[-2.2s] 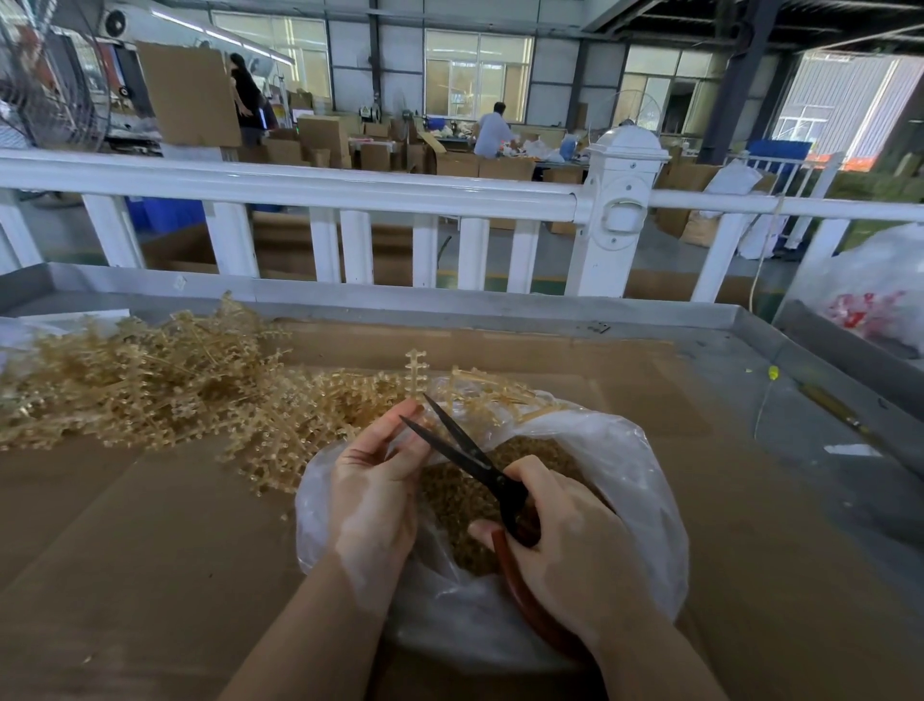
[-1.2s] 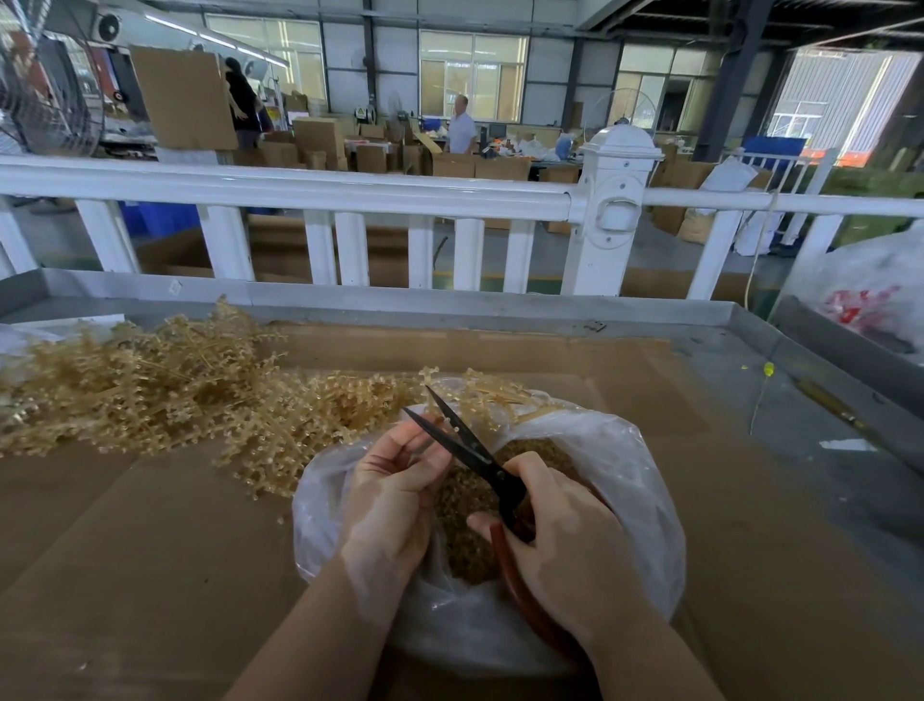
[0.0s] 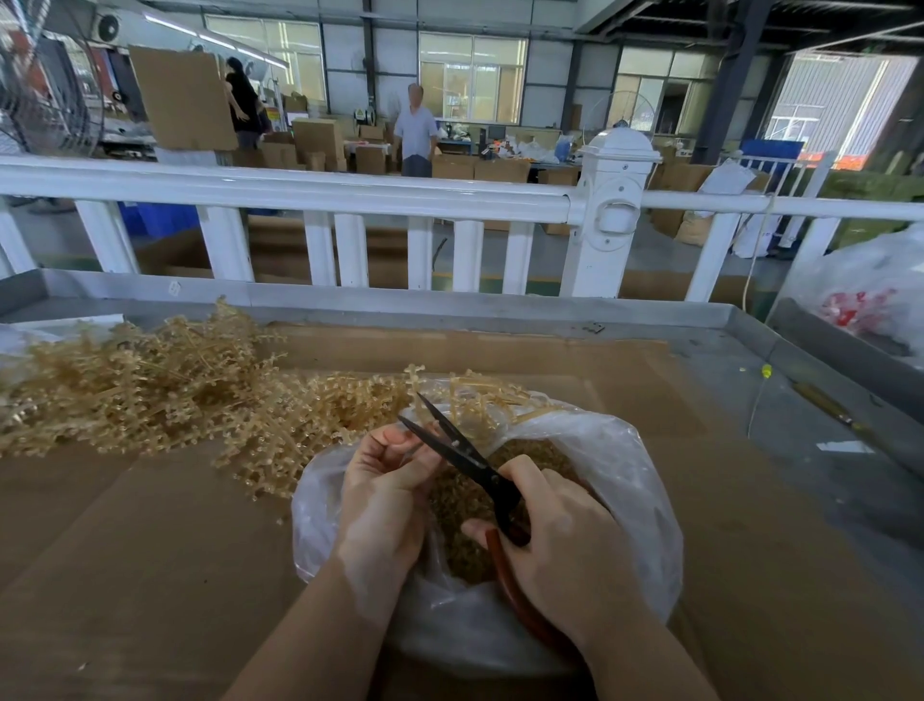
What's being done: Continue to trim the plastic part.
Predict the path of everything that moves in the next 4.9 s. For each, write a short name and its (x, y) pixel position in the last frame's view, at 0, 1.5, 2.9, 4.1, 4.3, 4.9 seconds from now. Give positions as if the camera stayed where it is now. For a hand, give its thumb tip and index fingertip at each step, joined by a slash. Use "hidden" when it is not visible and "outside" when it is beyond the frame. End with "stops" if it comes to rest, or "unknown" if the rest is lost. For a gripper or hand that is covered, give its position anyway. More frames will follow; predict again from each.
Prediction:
left hand: (440, 458)/(409, 440) (426, 448)/(409, 410) (416, 447)/(401, 410) (429, 441)/(425, 412) (429, 442)/(430, 416) (451, 456)/(442, 436)

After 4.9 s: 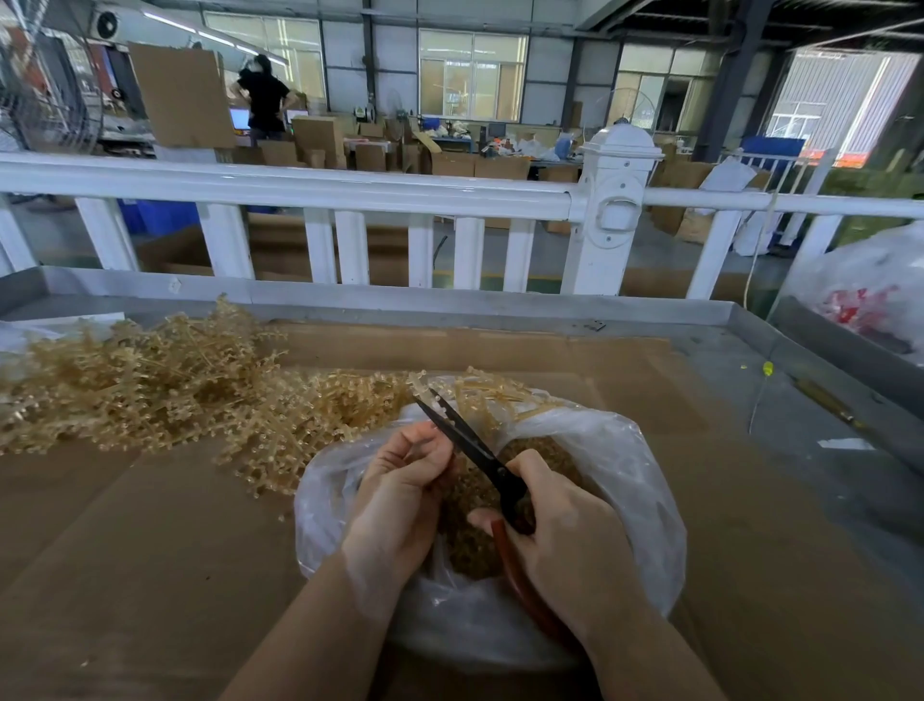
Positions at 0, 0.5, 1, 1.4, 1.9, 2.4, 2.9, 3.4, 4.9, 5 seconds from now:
golden plastic sprig: (437, 422) (440, 422) (442, 426) (442, 431) (443, 426) (444, 430) (446, 438) (457, 439) (451, 452) (451, 452)
left hand: (453, 453)/(444, 433) (453, 449)/(449, 435) (448, 445)/(459, 438) (449, 450)/(458, 444) (452, 447)/(448, 423) (437, 434)/(447, 425) (440, 441)/(450, 438) (451, 447)/(461, 440) (439, 440)/(449, 440) (438, 440)/(450, 440)

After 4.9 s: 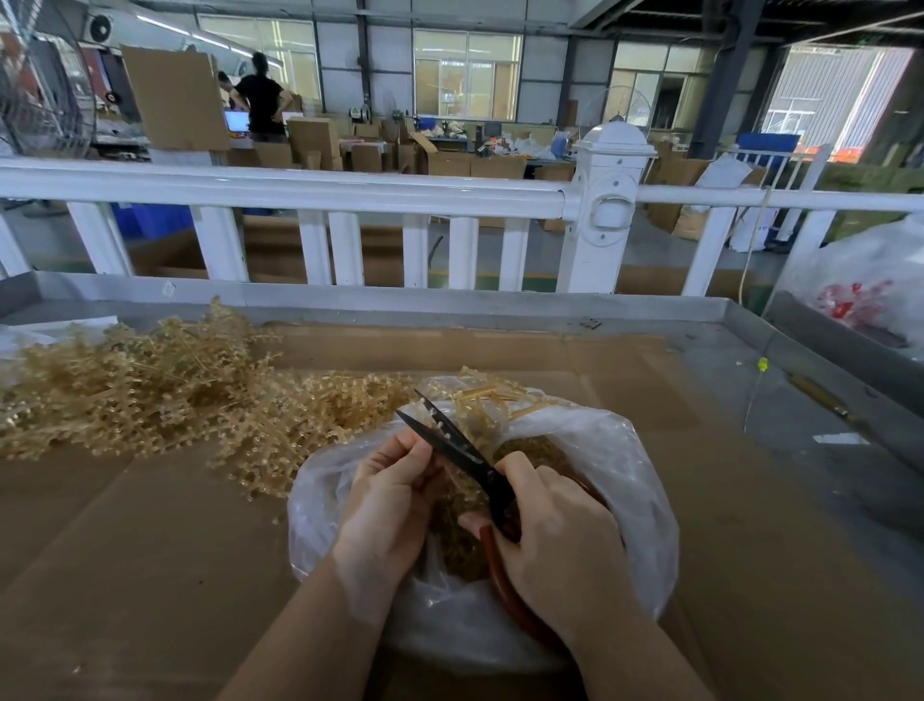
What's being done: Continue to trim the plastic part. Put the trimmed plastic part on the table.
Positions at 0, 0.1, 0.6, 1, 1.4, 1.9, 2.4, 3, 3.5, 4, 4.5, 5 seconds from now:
black scissors with red handles: (497, 487) (495, 486) (498, 485) (497, 486) (500, 486) (500, 486) (505, 481) (537, 457) (534, 457) (525, 468) stops
golden plastic sprig: (445, 452) (445, 452) (454, 456) (456, 466) (460, 469) (460, 470) (447, 461) (457, 342) (493, 396) hidden hidden hidden
golden plastic sprig: hidden hidden hidden hidden hidden hidden hidden hidden hidden hidden (345, 403) (361, 380)
left hand: (433, 440)/(442, 440) (432, 440)/(443, 440) (443, 443)/(458, 440) (441, 441)/(455, 432) (447, 446)/(451, 452) (450, 446)/(455, 449) (430, 429)/(434, 433) (423, 325)/(429, 325) (460, 384)/(464, 383) (375, 371)/(389, 366) (307, 413)/(319, 376) (364, 351)/(346, 323)
right hand: (461, 511)/(490, 475) (459, 512)/(489, 474) (461, 502)/(492, 476) (457, 502)/(489, 481) (456, 502)/(491, 484) (456, 503)/(492, 472) (468, 497)/(502, 475) (500, 459)/(522, 447) (500, 459)/(521, 454) (503, 497)/(522, 469) (505, 494)/(520, 462) (498, 491)/(514, 455)

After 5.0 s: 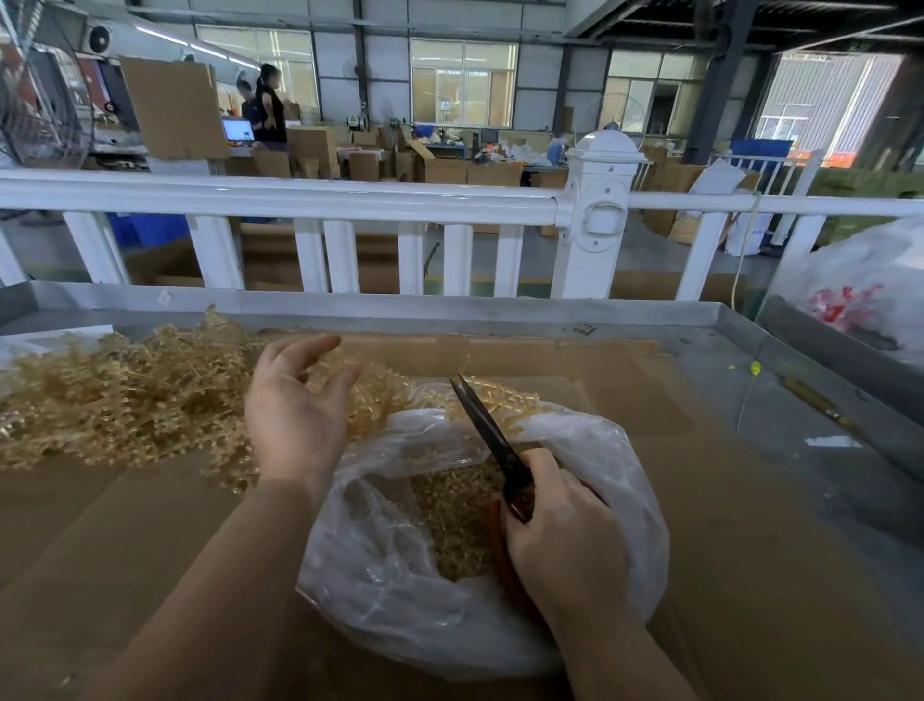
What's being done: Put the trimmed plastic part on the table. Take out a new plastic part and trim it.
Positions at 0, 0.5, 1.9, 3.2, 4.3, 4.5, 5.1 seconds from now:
golden plastic sprig: (354, 387) (366, 381) (389, 365) (337, 322) (421, 388) (453, 408) (472, 441)
left hand: (357, 359)/(339, 331) (348, 398)/(332, 366) (377, 384)/(366, 376) (312, 320)/(313, 321) (417, 390)/(425, 396) (442, 441)/(430, 417) (458, 396)/(446, 401)

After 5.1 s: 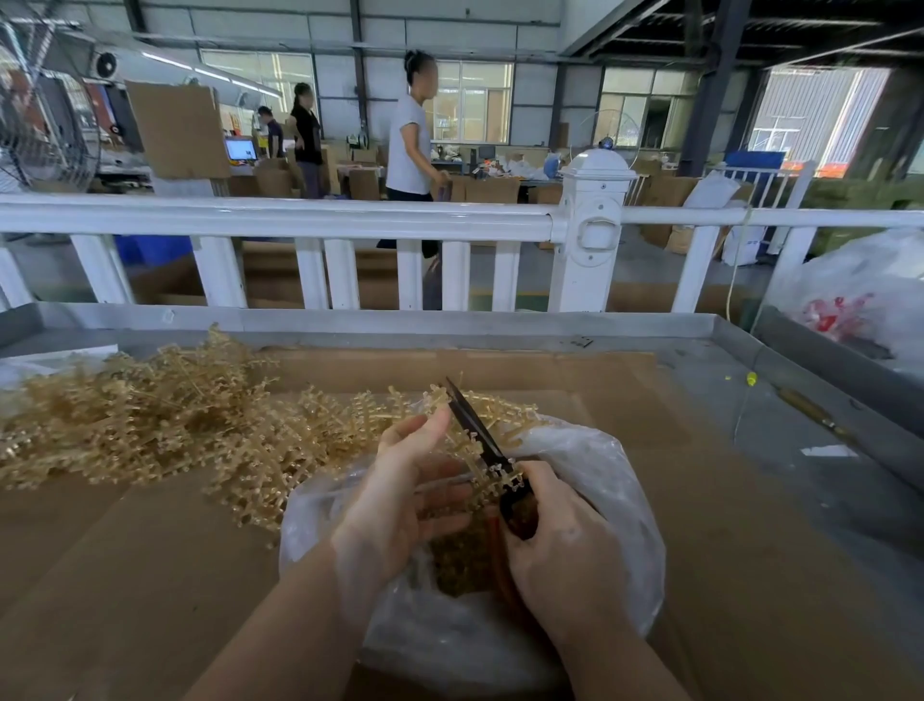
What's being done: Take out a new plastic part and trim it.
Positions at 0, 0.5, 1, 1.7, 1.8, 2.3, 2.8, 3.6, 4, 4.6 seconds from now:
golden plastic sprig: (469, 455) (459, 464) (439, 448) (415, 448) (415, 448) (449, 452) (448, 453) (430, 449) (430, 449) (418, 464)
left hand: (455, 412)/(444, 417) (480, 448)/(446, 425) (447, 458)/(441, 443) (407, 441)/(413, 448) (389, 435)/(422, 443) (469, 480)/(464, 480) (457, 481)/(450, 468) (441, 490)/(431, 460) (462, 474)/(454, 480) (466, 496)/(437, 463)
right hand: (488, 512)/(502, 473) (474, 510)/(488, 478) (487, 513)/(499, 470) (483, 513)/(499, 476) (483, 513)/(499, 476) (500, 496)/(510, 464) (490, 495)/(511, 462) (481, 510)/(499, 465) (489, 506)/(503, 469) (479, 511)/(500, 466)

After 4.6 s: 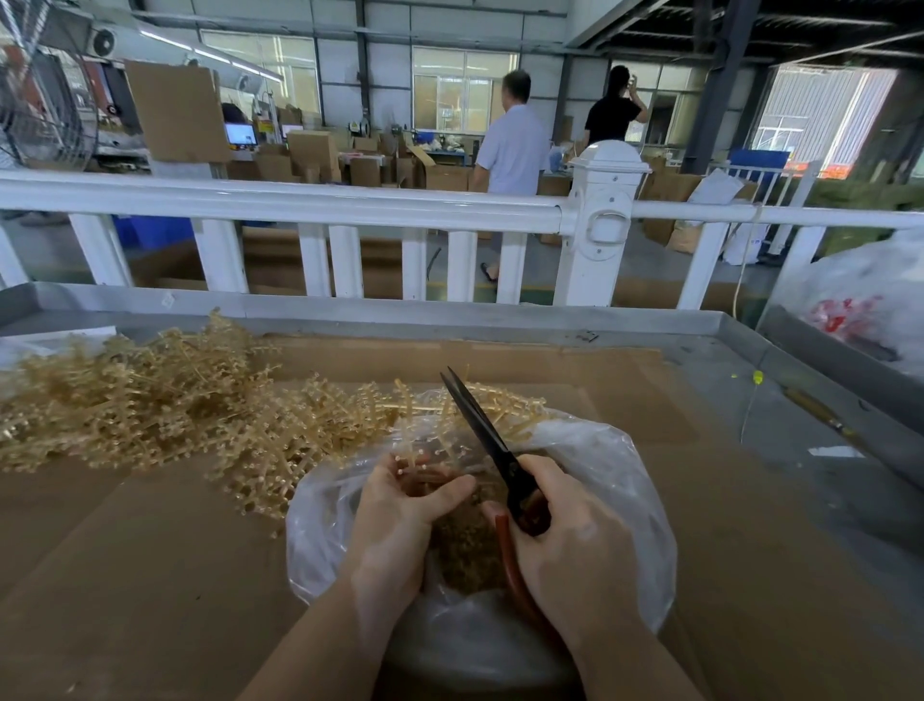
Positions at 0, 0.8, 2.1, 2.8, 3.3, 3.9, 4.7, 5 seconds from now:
black scissors with red handles: (518, 483) (516, 482) (514, 483) (493, 499) (499, 495) (519, 481) (528, 477) (521, 481)
golden plastic sprig: (426, 455) (392, 457) (374, 455) (359, 444) (364, 439) (419, 466) (440, 465) (438, 470)
left hand: (476, 489)/(445, 455) (425, 455)/(406, 430) (422, 455)/(372, 456) (397, 443)/(362, 448) (403, 449)/(368, 442) (468, 473)/(429, 473) (481, 484)/(457, 481) (482, 482)/(474, 478)
right hand: (488, 504)/(510, 459) (481, 509)/(506, 469) (471, 516)/(498, 472) (457, 535)/(479, 494) (460, 528)/(488, 489) (485, 496)/(502, 466) (504, 492)/(508, 463) (497, 502)/(502, 463)

